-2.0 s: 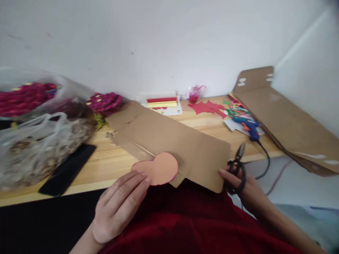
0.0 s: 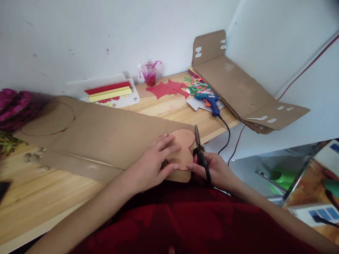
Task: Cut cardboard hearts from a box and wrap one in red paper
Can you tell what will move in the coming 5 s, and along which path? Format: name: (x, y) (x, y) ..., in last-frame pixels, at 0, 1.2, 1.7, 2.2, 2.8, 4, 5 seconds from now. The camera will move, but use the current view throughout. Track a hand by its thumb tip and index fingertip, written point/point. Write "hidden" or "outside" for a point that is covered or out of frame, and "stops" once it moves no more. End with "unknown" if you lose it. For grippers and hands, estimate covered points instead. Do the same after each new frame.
heart-shaped cardboard template: (180, 149) (180, 150) (186, 150) (167, 155) (138, 164) (133, 165) (120, 158)
flattened cardboard sheet with heart outline: (103, 138) (123, 147) (121, 152) (107, 138) (73, 120) (68, 103) (73, 89)
black scissors: (200, 155) (206, 147) (210, 148) (193, 155) (165, 167) (153, 156) (137, 146)
left hand: (176, 164)/(180, 148) (54, 169)/(28, 167) (59, 163)/(49, 164) (47, 153)/(48, 149) (36, 111)/(35, 113) (1, 85)/outside (115, 182)/(116, 164)
right hand: (186, 167)/(195, 169) (188, 153)/(193, 156) (194, 153)/(195, 156) unknown

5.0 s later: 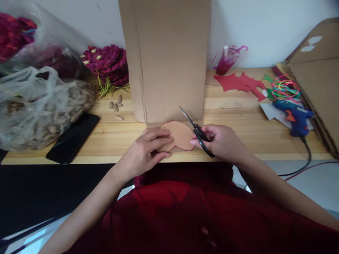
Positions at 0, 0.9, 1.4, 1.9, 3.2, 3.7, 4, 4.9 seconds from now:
heart-shaped cardboard template: (177, 135) (173, 137) (173, 136) (173, 136) (179, 136) (181, 137) (180, 137) (179, 143)
black scissors: (198, 132) (195, 138) (191, 142) (190, 141) (239, 113) (250, 124) stops
left hand: (169, 154)/(176, 139) (160, 153)/(168, 142) (161, 154)/(169, 148) (161, 155)/(170, 146) (173, 144)/(178, 133) (173, 144)/(176, 128) (172, 142)/(176, 130) (169, 147)/(176, 134)
right hand: (191, 140)/(197, 142) (194, 148)/(199, 146) (191, 148)/(199, 150) (192, 149)/(198, 149) (221, 123)/(215, 120) (182, 125)/(173, 122) (193, 116)/(193, 100) (222, 79)/(224, 84)

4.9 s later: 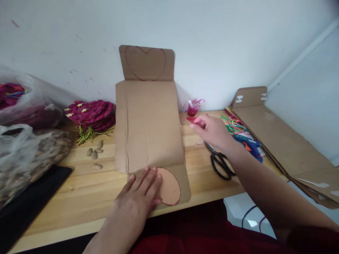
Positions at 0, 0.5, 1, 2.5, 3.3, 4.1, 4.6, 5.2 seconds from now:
white pen with pink-stained tip: (191, 106) (193, 101) (199, 97) (191, 171) (174, 202) (172, 202) (179, 184) (178, 183)
left hand: (153, 193)/(159, 176) (153, 194)/(160, 179) (156, 194)/(161, 179) (155, 192)/(162, 191) (152, 191)/(163, 191) (152, 190)/(162, 191) (150, 189)/(160, 192) (151, 190)/(161, 183)
right hand: (190, 125)/(193, 127) (191, 101)/(191, 101) (198, 90)/(204, 96) (187, 170)/(192, 169) (172, 206)/(171, 207) (170, 206)/(169, 207) (183, 179)/(181, 182) (182, 175)/(182, 180)

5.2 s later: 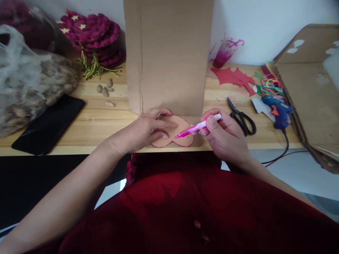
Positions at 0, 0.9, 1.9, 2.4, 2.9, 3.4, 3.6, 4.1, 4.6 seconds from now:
white pen with pink-stained tip: (198, 126) (189, 141) (194, 148) (179, 153) (180, 150) (177, 147) (179, 145) (201, 138) (211, 110)
left hand: (167, 132)/(177, 129) (166, 132)/(175, 133) (165, 133)/(176, 131) (166, 133)/(176, 132) (166, 133)/(177, 132) (165, 133)/(176, 132) (166, 134)/(176, 131) (167, 134)/(175, 134) (168, 138)/(179, 129)
right hand: (207, 117)/(205, 123) (189, 144)/(187, 142) (194, 154)/(191, 151) (174, 159)/(175, 159) (178, 154)/(177, 154) (178, 152)/(174, 151) (181, 148)/(179, 147) (204, 137)/(201, 136) (217, 101)/(215, 106)

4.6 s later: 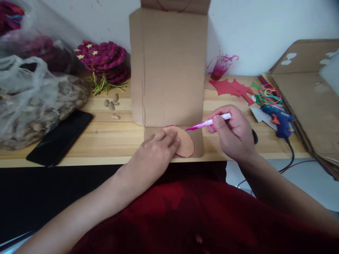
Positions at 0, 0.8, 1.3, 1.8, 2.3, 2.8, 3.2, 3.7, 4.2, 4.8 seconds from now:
heart-shaped cardboard template: (177, 142) (178, 142) (179, 153) stops
flattened cardboard sheet with heart outline: (169, 69) (169, 69) (177, 84) (177, 87) stops
white pen with pink-stained tip: (208, 123) (196, 108) (200, 120) (201, 122) (190, 128) (191, 129) (195, 129) (196, 131) (204, 137) (199, 136)
left hand: (169, 149)/(179, 140) (162, 149)/(178, 141) (163, 159)/(180, 151) stops
right hand: (213, 115)/(212, 119) (205, 96)/(202, 105) (208, 109)/(207, 118) (205, 113)/(204, 120) (193, 123)/(192, 127) (193, 125)/(192, 128) (197, 126)/(196, 129) (197, 128)/(196, 129) (207, 137)/(205, 138) (200, 135)/(199, 136)

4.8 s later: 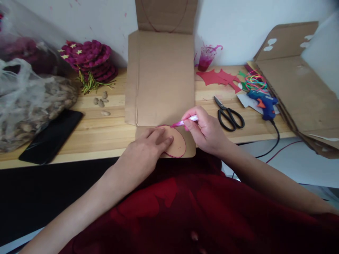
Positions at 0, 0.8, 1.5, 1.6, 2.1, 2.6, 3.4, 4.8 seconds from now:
white pen with pink-stained tip: (184, 122) (188, 124) (200, 140) (200, 144) (201, 156) (197, 164) (208, 131) (123, 155)
left hand: (154, 148)/(171, 138) (155, 147)/(172, 138) (159, 147)/(172, 139) (159, 146)/(172, 139) (161, 146)/(170, 141) (160, 148)/(170, 142) (164, 148)/(170, 139) (192, 166)/(178, 146)
right hand: (185, 120)/(184, 122) (189, 123)/(188, 124) (200, 141)/(198, 142) (201, 145)/(198, 146) (199, 159)/(198, 160) (195, 167)/(195, 166) (208, 125)/(208, 128) (121, 154)/(126, 159)

